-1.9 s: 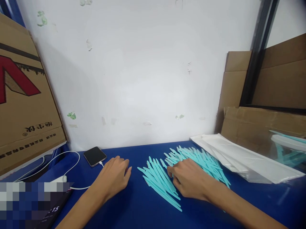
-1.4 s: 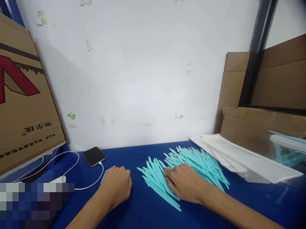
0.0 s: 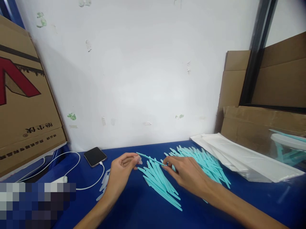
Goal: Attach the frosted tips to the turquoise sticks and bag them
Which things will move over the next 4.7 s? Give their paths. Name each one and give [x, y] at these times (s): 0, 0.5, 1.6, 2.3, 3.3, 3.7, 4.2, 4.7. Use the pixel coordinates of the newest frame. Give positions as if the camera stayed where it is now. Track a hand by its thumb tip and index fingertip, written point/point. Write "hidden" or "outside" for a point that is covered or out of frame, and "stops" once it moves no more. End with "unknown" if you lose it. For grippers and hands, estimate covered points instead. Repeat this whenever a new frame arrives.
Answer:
turquoise stick: [156, 162] [153, 161] [180, 172] hidden hidden hidden hidden hidden
frosted tip: [138, 160] [131, 155] [163, 157] hidden hidden hidden hidden hidden
frosted tip: hidden hidden hidden hidden [147, 189] [146, 171] [136, 158] [138, 158]
left hand: [140, 157]/[139, 157] [133, 152]/[132, 152] [134, 161]/[133, 165] [124, 177]/[122, 184] [146, 188]/[146, 188] [145, 172]/[145, 174] [133, 159]/[136, 159] [137, 157]/[140, 158]
right hand: [166, 166]/[165, 167] [167, 166]/[168, 169] [174, 162]/[179, 171] [166, 177]/[174, 183] [165, 165]/[168, 169] [167, 161]/[170, 167] [169, 162]/[174, 168] [169, 159]/[172, 163]

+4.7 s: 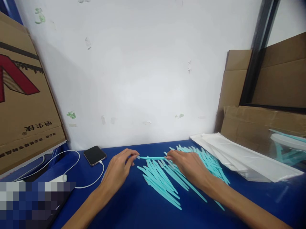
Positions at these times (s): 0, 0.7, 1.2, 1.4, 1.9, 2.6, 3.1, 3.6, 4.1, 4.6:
turquoise stick: [157, 158] [156, 158] [160, 168] [162, 170] hidden hidden hidden hidden hidden hidden
frosted tip: [138, 156] [138, 157] [145, 164] [149, 169] hidden hidden hidden hidden hidden hidden
turquoise stick: hidden hidden hidden hidden hidden [168, 174] [157, 168] [156, 166] [156, 167] [155, 169]
frosted tip: hidden hidden hidden hidden hidden [136, 164] [137, 158] [135, 157] [136, 158] [136, 161]
left hand: [136, 156]/[140, 157] [136, 153]/[136, 154] [147, 162]/[149, 164] [148, 166]/[152, 161] [120, 168]/[121, 167] [133, 166]/[137, 166] [139, 155]/[135, 157] [137, 153]/[134, 159] [138, 154]/[134, 159] [139, 154]/[132, 161]
right hand: [169, 158]/[171, 162] [168, 157]/[171, 163] [162, 167]/[163, 170] [163, 168]/[166, 174] [172, 158]/[176, 161] [170, 173]/[172, 178] [164, 170]/[165, 172] [164, 169]/[165, 171] [163, 169]/[164, 173] [163, 171]/[165, 176]

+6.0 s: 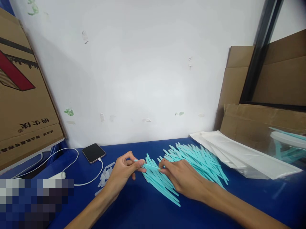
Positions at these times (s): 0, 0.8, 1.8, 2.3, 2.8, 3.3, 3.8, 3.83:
turquoise stick: [156, 167] [177, 164] hidden hidden hidden hidden hidden hidden
frosted tip: [139, 162] [162, 152] hidden hidden hidden hidden hidden hidden
turquoise stick: hidden hidden [168, 170] [164, 159] [160, 163] [159, 160] stops
frosted tip: hidden hidden [131, 157] [138, 158] [140, 158] [142, 160] stops
left hand: [145, 159]/[135, 164] [123, 156]/[124, 157] [126, 159]/[129, 162] [133, 160]/[138, 160] [135, 162]/[142, 160] [137, 162]/[143, 160] [140, 162]/[146, 161] [140, 162]/[146, 161]
right hand: [163, 170]/[162, 173] [171, 160]/[176, 167] [169, 170]/[172, 173] [171, 160]/[169, 162] [168, 163]/[166, 165] [165, 161]/[164, 162] [167, 159]/[163, 158] [167, 159]/[163, 158]

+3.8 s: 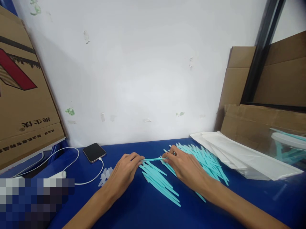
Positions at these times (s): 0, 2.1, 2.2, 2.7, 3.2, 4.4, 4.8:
left hand: [141, 161]/[146, 160] [115, 165]/[111, 167] [114, 166]/[111, 168] [115, 166]/[116, 169] [121, 163]/[127, 163] [137, 163]/[144, 162] [137, 164]/[145, 163]
right hand: [168, 159]/[164, 158] [170, 172]/[160, 174] [172, 173]/[157, 169] [177, 164]/[159, 159] [175, 165]/[161, 164] [165, 162]/[161, 161] [166, 158]/[164, 160]

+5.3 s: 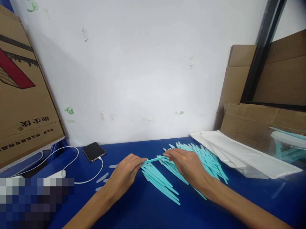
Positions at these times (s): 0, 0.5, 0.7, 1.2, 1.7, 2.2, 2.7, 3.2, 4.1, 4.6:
turquoise stick: [159, 158] [160, 165] [159, 166] [179, 155] hidden hidden hidden hidden hidden hidden
frosted tip: [144, 162] [146, 167] [145, 166] [164, 145] hidden hidden hidden hidden hidden hidden
turquoise stick: hidden hidden hidden hidden hidden [156, 171] [155, 161] [155, 159] [153, 157] [151, 159]
left hand: [142, 164]/[150, 161] [141, 169]/[153, 161] [141, 168]/[152, 157] [132, 157]/[129, 162] [129, 169]/[125, 176] [137, 163]/[132, 166] [132, 160]/[132, 162] [133, 157]/[135, 154] [136, 148]/[130, 156] [135, 147]/[132, 157]
right hand: [168, 156]/[165, 155] [166, 165]/[159, 165] [165, 166]/[159, 166] [174, 152]/[179, 158] [164, 163]/[171, 168] [162, 175]/[169, 179] [164, 162]/[167, 166] [164, 159]/[169, 164] [165, 159]/[167, 162] [164, 160]/[165, 165]

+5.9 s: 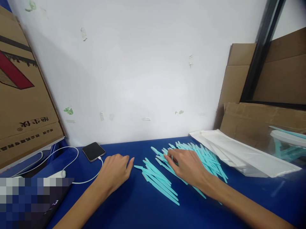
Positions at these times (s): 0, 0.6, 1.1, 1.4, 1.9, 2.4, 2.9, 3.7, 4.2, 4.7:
turquoise stick: hidden [153, 174] [155, 169] [156, 160] [154, 159] [151, 157] [151, 159] [172, 162] hidden hidden
frosted tip: hidden hidden [134, 155] [133, 154] [132, 155] [126, 150] [131, 151] [157, 151] hidden hidden
left hand: [133, 159]/[125, 169] [135, 166]/[129, 171] [133, 157]/[136, 158] [136, 152]/[136, 155] [133, 148]/[132, 152] [127, 147]/[127, 149] [135, 148]/[134, 151] [130, 155]/[127, 158] [118, 166]/[119, 168] [120, 168]/[126, 171]
right hand: [167, 155]/[174, 164] [159, 173]/[162, 171] [162, 170]/[165, 174] [164, 163]/[163, 163] [163, 163]/[163, 164] [164, 159]/[162, 161] [162, 162]/[162, 165] [168, 158]/[172, 163] [161, 174]/[162, 171] [162, 170]/[165, 173]

